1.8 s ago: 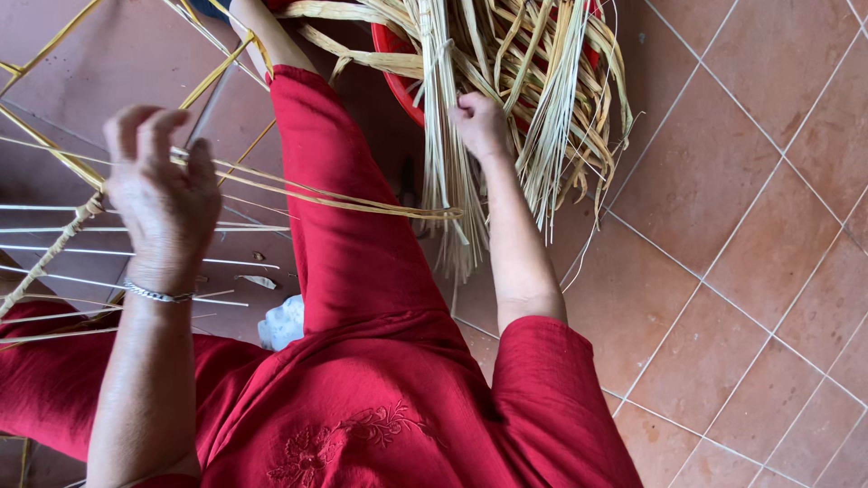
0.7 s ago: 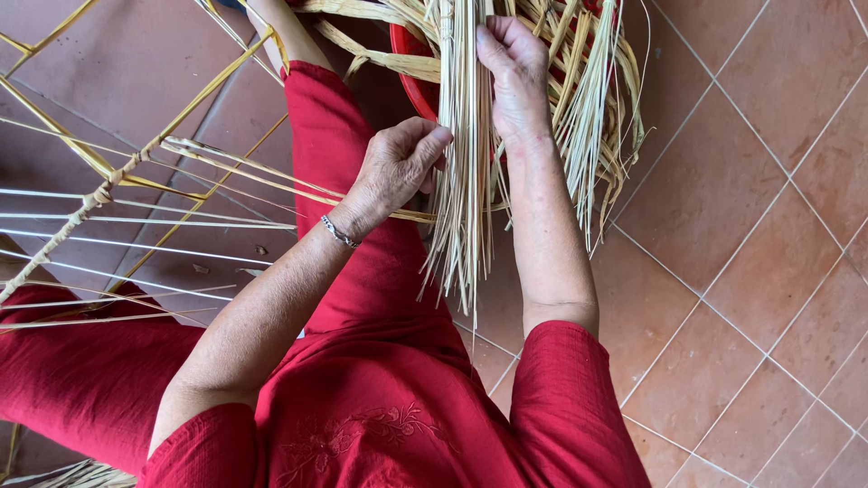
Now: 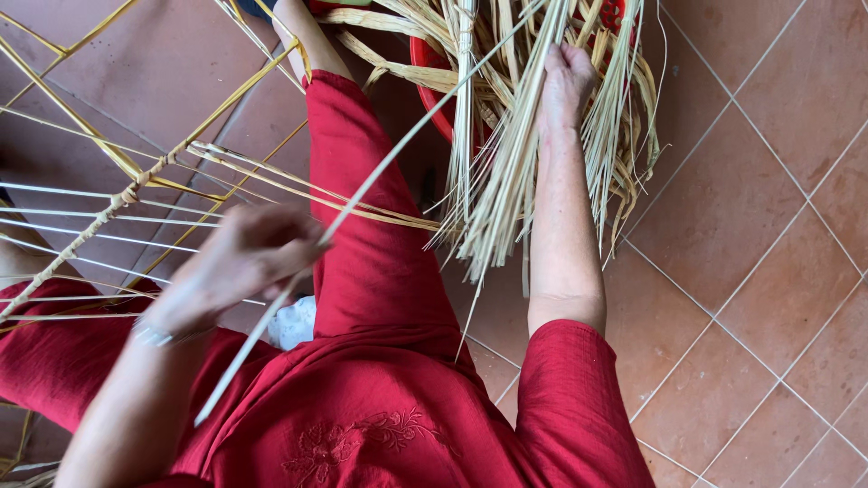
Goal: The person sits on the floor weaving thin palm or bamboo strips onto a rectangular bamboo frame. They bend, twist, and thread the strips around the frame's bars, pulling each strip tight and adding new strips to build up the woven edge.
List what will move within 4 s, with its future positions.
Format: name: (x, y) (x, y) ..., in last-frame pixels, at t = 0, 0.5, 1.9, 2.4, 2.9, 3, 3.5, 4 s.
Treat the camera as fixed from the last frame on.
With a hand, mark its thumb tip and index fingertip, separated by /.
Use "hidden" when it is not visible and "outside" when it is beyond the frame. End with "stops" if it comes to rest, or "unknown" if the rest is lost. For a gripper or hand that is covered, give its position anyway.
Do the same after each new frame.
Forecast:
rectangular yellow weaving frame: (133, 190) (133, 190) (93, 225) (107, 210) (107, 217) (111, 215) (123, 207) (101, 223)
tied bundle of pale strips: (523, 122) (543, 52) (515, 43) stops
flat tan wrapping strip: (312, 187) (312, 187) (152, 91) (155, 98) (158, 104) (163, 94) (182, 57) (158, 56)
thin pale strip: (369, 183) outside (116, 71) (153, 90) (164, 99) (164, 94) (166, 71) (161, 73)
left hand: (307, 251)/(315, 255) outside/(25, 286) (181, 117)/(176, 116) (192, 118)/(171, 104) (197, 120)/(197, 114) (192, 118)/(198, 113) (199, 130)/(201, 124) (206, 120)/(201, 114)
right hand: (553, 31)/(548, 36) (515, 50)/(529, 32) (211, 55)/(194, 31) unknown

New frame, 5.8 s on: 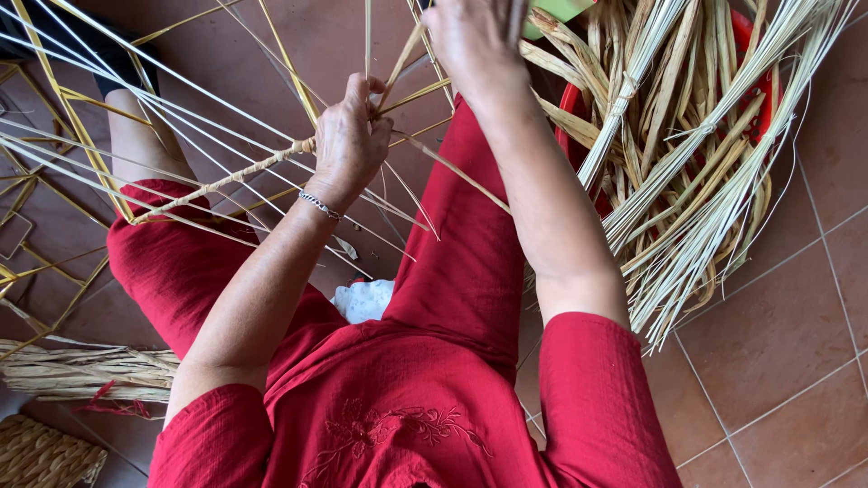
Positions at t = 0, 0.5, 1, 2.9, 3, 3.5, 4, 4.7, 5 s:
rectangular yellow weaving frame: (292, 149) (295, 149) (293, 151) (298, 149) (296, 149) (298, 149) (299, 149) (273, 165) (268, 169)
flat tan wrapping strip: hidden (423, 68) (411, 51) (392, 113) (401, 128) (405, 108) (408, 47) (399, 154) (412, 171)
thin pale strip: (368, 43) (370, 54) (360, 54) (396, 50) (386, 50) (348, 51) (395, 40) (311, 66) (314, 87)
left hand: (383, 116)/(373, 84) (372, 122)/(380, 121) (373, 127)/(380, 121) (384, 119)/(388, 109) (381, 122)/(387, 116) (385, 121)/(373, 83) (383, 113)/(390, 107) (372, 121)/(362, 92) (360, 133)/(351, 99)

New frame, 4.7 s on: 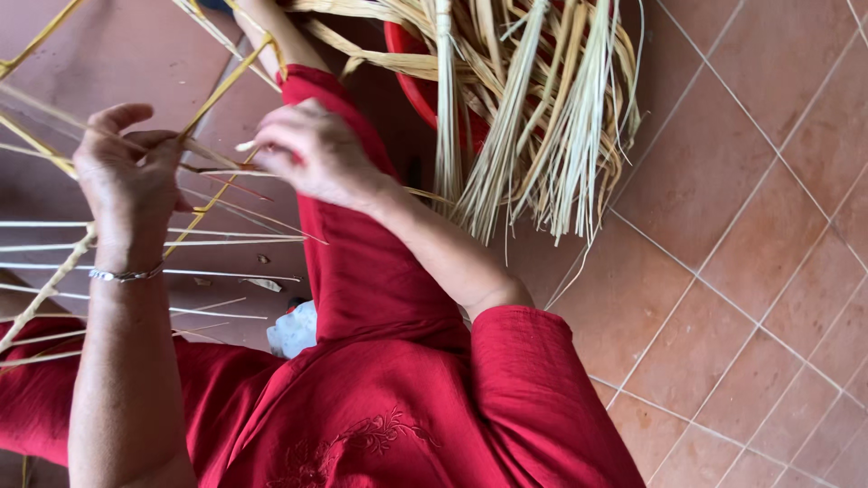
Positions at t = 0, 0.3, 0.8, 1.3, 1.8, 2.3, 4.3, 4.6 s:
rectangular yellow weaving frame: (88, 233) (87, 240) (80, 270) (120, 221) (120, 221) (120, 221) (105, 218) (103, 222)
flat tan wrapping strip: (224, 159) (250, 170) (250, 170) (250, 170) (250, 170) (227, 147) hidden (139, 63)
thin pale strip: (47, 108) (76, 133) (140, 167) (54, 74) stops
thin pale strip: hidden hidden (507, 245) (519, 276) (426, 228) hidden (60, 98) (57, 91)
left hand: (178, 137)/(149, 111) (174, 155)/(142, 123) (158, 199)/(95, 147) (163, 236)/(93, 198) (446, 282)/(451, 249) outside (183, 102)/(186, 97) (192, 110)/(196, 102)
right hand: (270, 154)/(272, 149) (501, 132)/(508, 141) (517, 179)/(517, 180) (512, 343)/(511, 337) (424, 134)/(417, 139) (255, 158)/(251, 145) unknown

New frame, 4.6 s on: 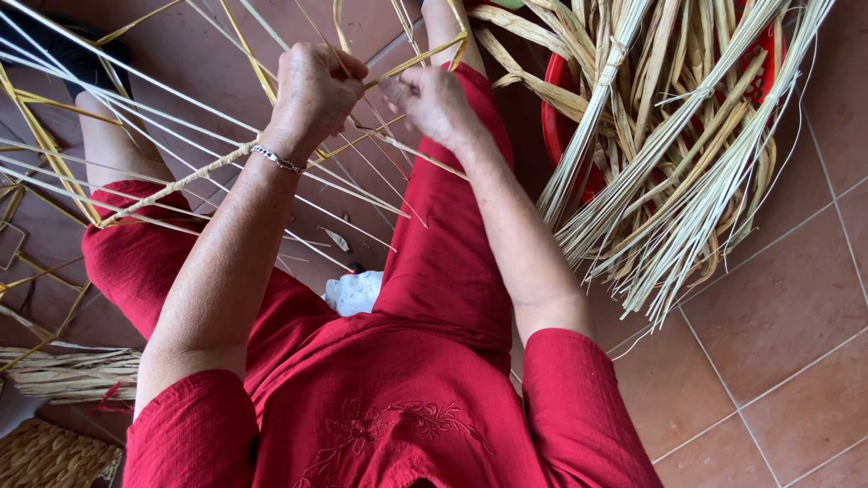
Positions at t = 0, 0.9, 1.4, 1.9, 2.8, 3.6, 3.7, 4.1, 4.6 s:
flat tan wrapping strip: (339, 27) (364, 107) (393, 85) (377, 84) hidden (417, 107) (432, 118) (434, 138) (436, 144)
thin pale strip: (267, 27) (279, 23) (273, 25) (266, 22) (268, 31) (275, 54) stops
left hand: (357, 79)/(363, 74) (354, 73)/(351, 68) (364, 93)/(363, 63) (362, 92)/(368, 89) (366, 91)/(375, 76) (322, 93)/(317, 53) (315, 92)/(301, 61) (340, 90)/(358, 89) (334, 95)/(353, 94)
right hand: (372, 72)/(385, 89) (359, 111)/(367, 115) (408, 82)/(427, 77) (374, 19)/(394, 13) unknown

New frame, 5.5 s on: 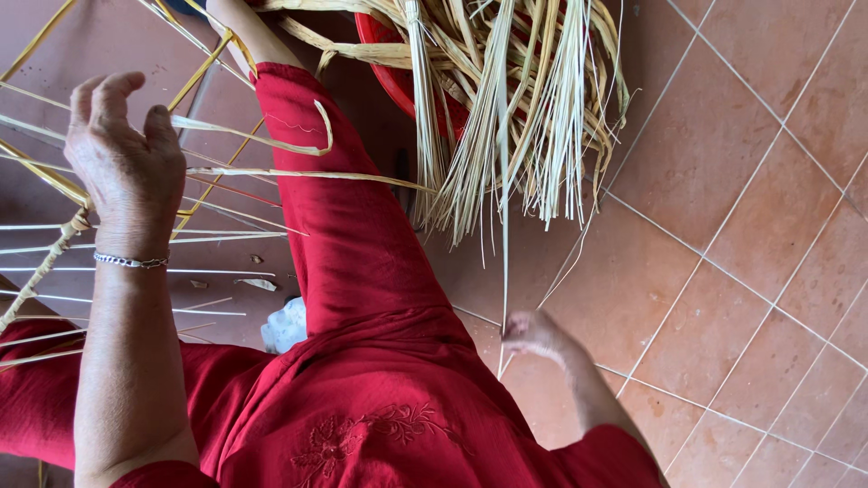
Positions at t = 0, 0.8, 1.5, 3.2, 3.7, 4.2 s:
rectangular yellow weaving frame: (76, 224) (76, 224) (76, 224) (79, 204) (72, 202) (77, 210)
flat tan wrapping strip: (264, 140) (264, 140) (264, 140) hidden hidden (206, 150)
thin pale strip: (505, 224) (200, 25) (123, 38) (99, 50) (106, 50) (111, 46)
left hand: (154, 122)/(141, 91) (263, 131)/(255, 124) (137, 55)/(111, 27) (178, 99)/(156, 84) (182, 89)/(186, 86) (179, 94)/(184, 101)
right hand: (502, 339)/(503, 333) (231, 88)/(234, 78) (250, 112)/(274, 112) unknown

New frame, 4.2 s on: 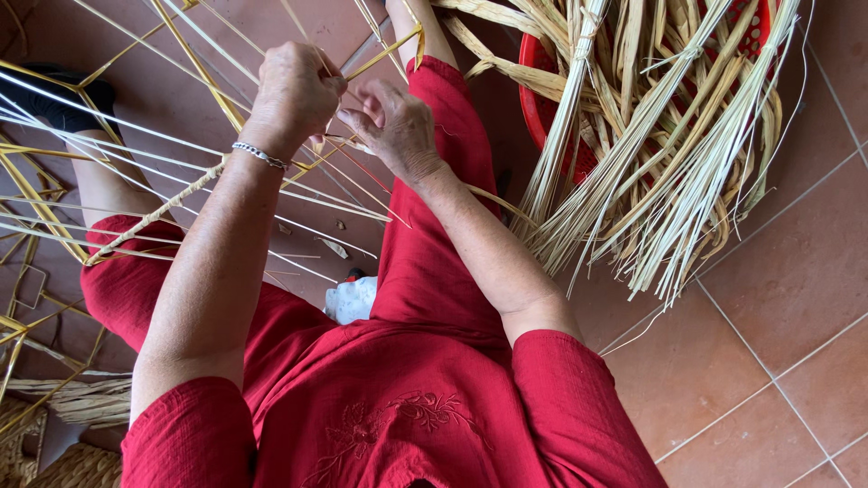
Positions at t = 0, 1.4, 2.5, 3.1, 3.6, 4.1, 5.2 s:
rectangular yellow weaving frame: (222, 165) (237, 154) (237, 151) (233, 156) (231, 170) (232, 180) (243, 203)
flat tan wrapping strip: (339, 137) (354, 49) (351, 30) (372, 87) (395, 119) (396, 113) (416, 133)
thin pale strip: (298, 24) (289, 22) (297, 21) (299, 22) (284, 65) stops
thin pale strip: hidden hidden hidden hidden hidden (574, 269) (550, 252)
left hand: (336, 80)/(337, 87) (352, 76)/(333, 58) (352, 74)/(337, 47) (350, 84)/(355, 72) (329, 91)/(330, 78) (314, 96)/(334, 95) (476, 314)/(490, 290)
right hand: (342, 112)/(365, 104) outside outside (373, 93)/(379, 93) (427, 155)/(431, 144) (595, 215)/(602, 219) (538, 361)/(534, 350)

